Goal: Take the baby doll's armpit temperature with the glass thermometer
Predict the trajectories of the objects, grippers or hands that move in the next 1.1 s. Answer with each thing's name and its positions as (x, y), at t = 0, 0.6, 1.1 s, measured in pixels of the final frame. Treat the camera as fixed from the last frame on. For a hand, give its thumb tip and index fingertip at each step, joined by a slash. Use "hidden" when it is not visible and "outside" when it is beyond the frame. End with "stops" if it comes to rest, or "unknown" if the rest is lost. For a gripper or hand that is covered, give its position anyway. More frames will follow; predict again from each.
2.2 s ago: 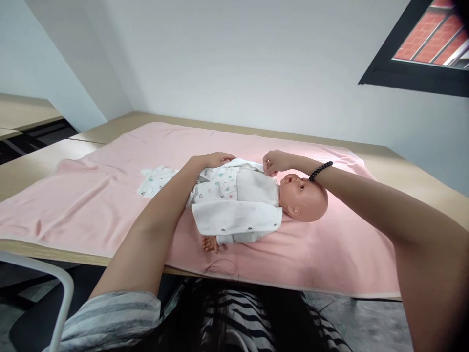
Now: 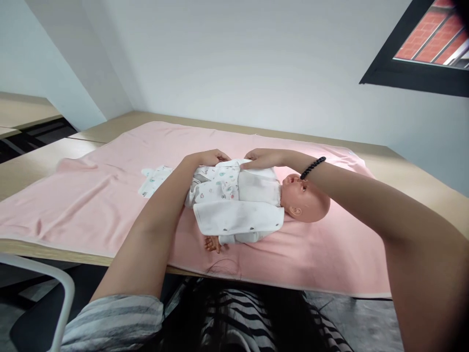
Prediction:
right hand: (240, 170)/(251, 170) (248, 207)/(232, 198) (238, 208)/(240, 211)

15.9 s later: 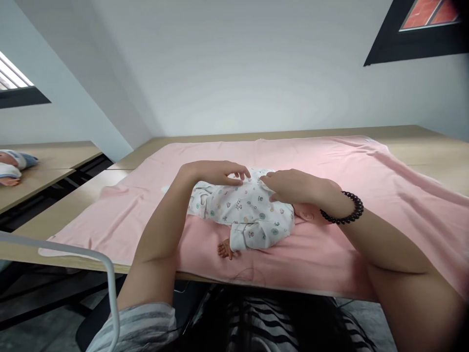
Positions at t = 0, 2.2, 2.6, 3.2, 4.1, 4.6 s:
glass thermometer with blue end: hidden hidden hidden hidden (272, 164) (274, 83)
left hand: (241, 184)/(249, 179) (228, 178)/(222, 177) (233, 154)/(231, 158) (235, 172)/(238, 168) (241, 164)/(241, 162) (246, 93)/(246, 85)

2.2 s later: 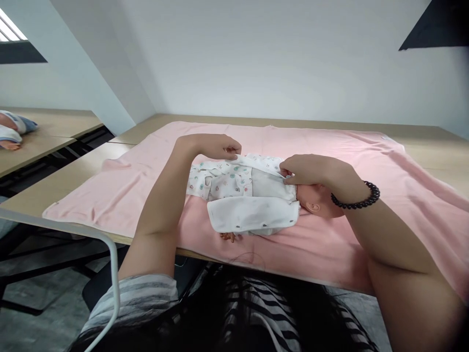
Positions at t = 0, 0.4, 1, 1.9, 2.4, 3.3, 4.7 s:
glass thermometer with blue end: hidden hidden hidden (282, 150) hidden (293, 70) (317, 118)
left hand: (235, 161)/(229, 161) (242, 137)/(240, 141) (241, 157)/(244, 153) (248, 149)/(248, 147) (281, 50)/(282, 39) (234, 36)/(241, 9) (243, 147)/(234, 151)

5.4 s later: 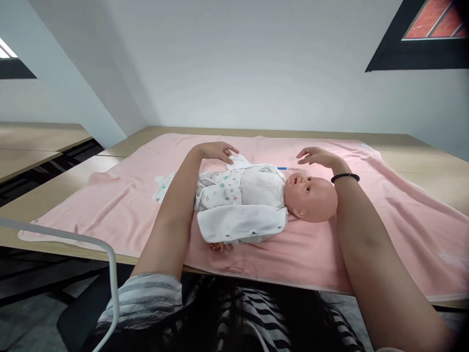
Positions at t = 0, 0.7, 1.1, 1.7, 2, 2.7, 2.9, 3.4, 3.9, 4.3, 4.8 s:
left hand: (234, 164)/(240, 155) (237, 159)/(236, 161) (225, 154)/(226, 154) (222, 178)/(227, 172) (232, 185)/(231, 179) (233, 178)/(231, 177) (236, 177)/(234, 176) (233, 186)/(235, 178) (230, 197)/(224, 190) (230, 192)/(221, 191) (250, 174)/(252, 175)
right hand: (299, 165)/(299, 160) (290, 173)/(278, 172) (300, 168)/(285, 168) (289, 189)/(277, 182) (279, 193)/(271, 194) (281, 194)/(275, 183) (289, 190)/(281, 180) (283, 215)/(280, 209) (251, 214)/(260, 225) (253, 176)/(260, 182) unknown

